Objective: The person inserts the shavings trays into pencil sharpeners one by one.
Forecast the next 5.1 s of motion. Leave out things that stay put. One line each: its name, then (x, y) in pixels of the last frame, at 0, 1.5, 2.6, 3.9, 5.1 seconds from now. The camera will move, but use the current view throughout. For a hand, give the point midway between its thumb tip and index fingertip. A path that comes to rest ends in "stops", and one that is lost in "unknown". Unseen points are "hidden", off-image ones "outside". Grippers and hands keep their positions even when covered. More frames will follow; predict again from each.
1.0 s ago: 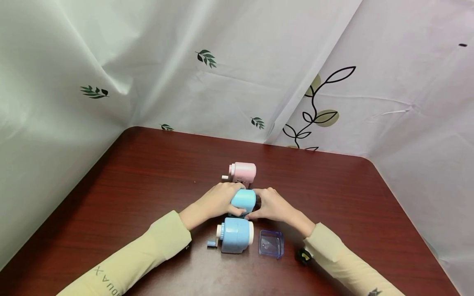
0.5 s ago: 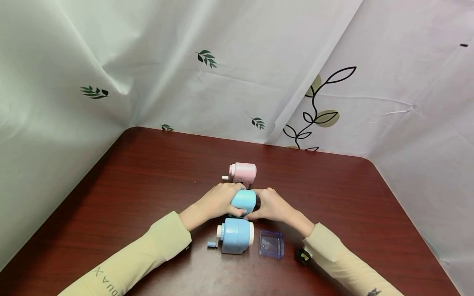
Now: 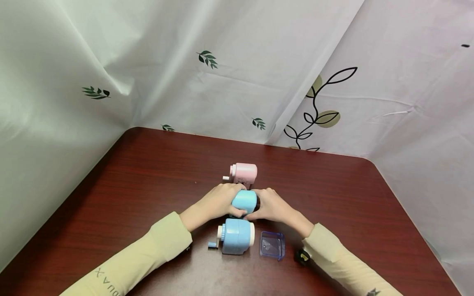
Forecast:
left hand: (243, 204) (243, 201) (247, 197) (247, 215) (244, 231)
right hand: (243, 212) (245, 211) (261, 200) (269, 219) (274, 239)

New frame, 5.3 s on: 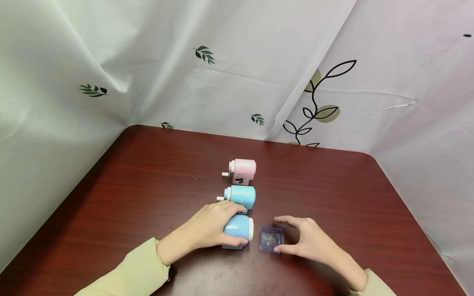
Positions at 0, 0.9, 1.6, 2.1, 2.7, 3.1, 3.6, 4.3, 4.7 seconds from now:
clear purple shavings tray: (271, 239) (271, 239) (272, 240) (272, 240) (269, 238) (265, 239) (261, 238) (257, 237) (256, 236)
right hand: (272, 237) (270, 245) (270, 244) (271, 245) (267, 244) (264, 245) (259, 244) (255, 241) (253, 241)

